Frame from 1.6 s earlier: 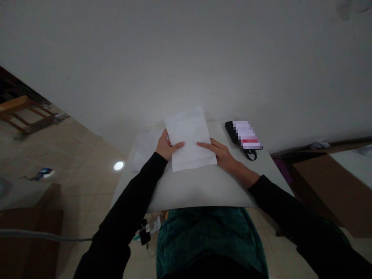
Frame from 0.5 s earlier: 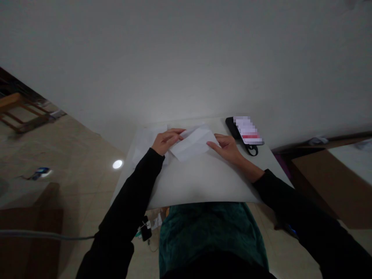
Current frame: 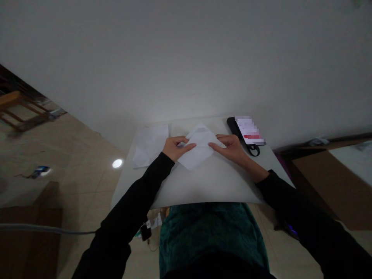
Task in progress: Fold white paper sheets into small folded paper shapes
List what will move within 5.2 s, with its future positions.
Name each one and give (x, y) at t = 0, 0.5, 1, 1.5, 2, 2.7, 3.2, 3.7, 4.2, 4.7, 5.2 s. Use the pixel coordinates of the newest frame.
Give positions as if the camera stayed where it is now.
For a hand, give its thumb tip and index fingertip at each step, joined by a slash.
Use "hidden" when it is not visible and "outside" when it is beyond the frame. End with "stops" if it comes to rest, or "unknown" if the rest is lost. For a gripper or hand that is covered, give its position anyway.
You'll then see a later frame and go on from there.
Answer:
white paper sheet: (198, 147) (209, 153) (213, 161) (213, 158) (214, 162) (210, 163) (209, 165) (215, 147) (216, 142) stops
left hand: (197, 145)/(192, 148) (204, 148)/(198, 150) (206, 149)/(202, 149) (204, 147)/(198, 145) (205, 149)/(201, 145) (201, 144)/(199, 144) (201, 145)/(199, 145) (210, 155)/(198, 143) (203, 148)/(199, 143) (202, 144)/(195, 147) (200, 143)/(195, 138)
right hand: (210, 145)/(214, 151) (215, 143)/(225, 149) (211, 147)/(213, 149) (211, 144)/(213, 147) (208, 145)/(209, 148) (203, 142)/(208, 146) (203, 142)/(204, 138) (220, 120)/(219, 124) (229, 117)/(227, 121) stops

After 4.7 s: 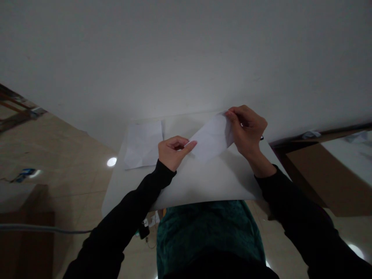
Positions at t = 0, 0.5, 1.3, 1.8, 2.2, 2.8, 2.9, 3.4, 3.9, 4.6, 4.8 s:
white paper sheet: (212, 139) (210, 140) (200, 159) (194, 148) (194, 146) (195, 145) (196, 145) (190, 141) (183, 136) (192, 141) (196, 148)
left hand: (197, 143)/(190, 146) (196, 142)/(190, 137) (200, 144)/(197, 141) (186, 136)/(184, 147) (192, 139)/(189, 138) (194, 139)/(192, 138) (194, 139)/(192, 137) (185, 136)/(184, 135) (177, 132)/(174, 129) (193, 140)/(186, 133) (198, 143)/(193, 144)
right hand: (228, 113)/(225, 117) (227, 113)/(224, 117) (202, 133)/(199, 137) (195, 139)/(198, 135) (199, 135)/(204, 144) (208, 127)/(207, 130) (209, 126)/(207, 130) (194, 141)/(195, 150) (194, 145)/(197, 158) (198, 140)/(205, 148) (204, 134)/(206, 136)

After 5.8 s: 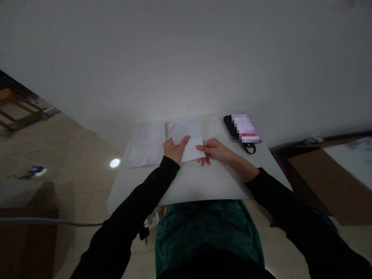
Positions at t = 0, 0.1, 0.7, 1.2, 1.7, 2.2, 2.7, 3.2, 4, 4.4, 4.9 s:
white paper sheet: (187, 139) (188, 137) (191, 133) (197, 140) (189, 139) (187, 138) (194, 133) (194, 142) (194, 148) (195, 150) (197, 151)
left hand: (190, 137)/(186, 139) (196, 141)/(189, 141) (190, 134)/(189, 145) (194, 138)/(191, 146) (185, 133)/(185, 138) (188, 134)/(188, 138) (198, 144)/(198, 148) (186, 135)/(185, 133) (195, 142)/(192, 142) stops
right hand: (197, 147)/(199, 157) (198, 145)/(200, 155) (201, 137)/(203, 146) (204, 134)/(207, 143) (206, 135)/(199, 126) (204, 138)/(200, 141) (209, 129)/(207, 131) (205, 136)/(205, 139) (201, 141)/(200, 143) (202, 141)/(202, 146) (202, 143)/(203, 148)

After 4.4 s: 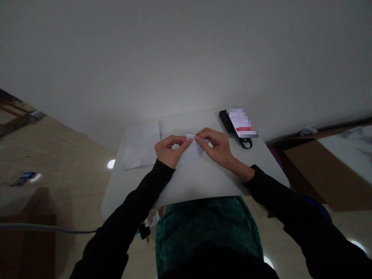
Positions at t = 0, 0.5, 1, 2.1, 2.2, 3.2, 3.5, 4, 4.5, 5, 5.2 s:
white paper sheet: (190, 149) (191, 150) (192, 151) (199, 146) (199, 146) (196, 142) (195, 152) (192, 147) (196, 159) (198, 132) (195, 133)
left hand: (191, 139)/(187, 140) (191, 140)/(187, 143) (192, 141)/(185, 147) (188, 138)/(185, 134) (189, 138)/(185, 134) (184, 134)/(180, 132) (188, 136)/(189, 143) (183, 132)/(184, 141) (192, 140)/(195, 145) (189, 136)/(189, 139) (192, 137)/(190, 140)
right hand: (196, 139)/(197, 144) (196, 141)/(198, 146) (196, 143)/(198, 149) (201, 129)/(201, 132) (200, 129)/(201, 131) (196, 132)/(200, 144) (190, 141)/(196, 152) (194, 140)/(199, 150) (193, 148)/(206, 155) (202, 130)/(205, 147) (198, 133)/(203, 147)

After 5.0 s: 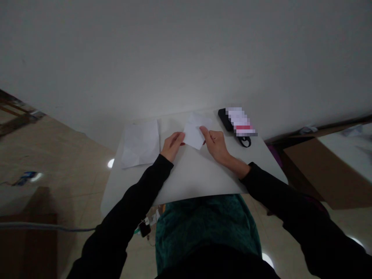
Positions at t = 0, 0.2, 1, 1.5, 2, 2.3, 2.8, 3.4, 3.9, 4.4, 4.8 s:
white paper sheet: (196, 131) (193, 131) (188, 137) (191, 131) (187, 148) (187, 151) (183, 138) (185, 148) (187, 141) stops
left hand: (188, 135)/(188, 137) (191, 136)/(188, 139) (195, 143)/(193, 138) (186, 136)/(183, 135) (186, 136)/(174, 128) (184, 136)/(174, 128) (177, 130)/(170, 124) (182, 138)/(180, 130) (176, 132)/(172, 122) (183, 133)/(178, 142) (176, 131)/(178, 131)
right hand: (200, 129)/(204, 146) (197, 132)/(202, 145) (192, 135)/(197, 144) (195, 133)/(199, 142) (191, 141)/(201, 153) (191, 138)/(203, 151) (188, 144)/(197, 155) (186, 148)/(190, 153) (191, 140)/(195, 148) (193, 137)/(196, 147) (190, 140)/(192, 148)

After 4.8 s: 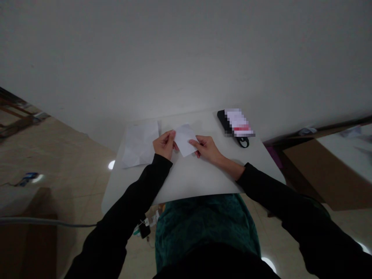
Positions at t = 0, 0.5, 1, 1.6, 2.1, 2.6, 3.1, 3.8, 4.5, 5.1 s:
white paper sheet: (185, 139) (188, 138) (186, 140) (193, 133) (195, 133) (195, 134) (194, 131) (191, 171) (188, 177) (187, 176)
left hand: (175, 131)/(177, 132) (183, 135)/(182, 138) (176, 130)/(174, 130) (195, 147)/(190, 138) (190, 144)/(191, 136) (184, 141)/(188, 133) (183, 140)/(185, 138) (183, 177)/(187, 168) (191, 195)/(187, 197) (188, 192)/(189, 193)
right hand: (189, 140)/(192, 148) (192, 138)/(196, 148) (190, 139)/(194, 148) (198, 133)/(198, 143) (197, 134)/(196, 140) (194, 137)/(195, 144) (203, 130)/(199, 131) (206, 185)/(193, 175) (205, 188)/(200, 187) (202, 189)/(200, 189)

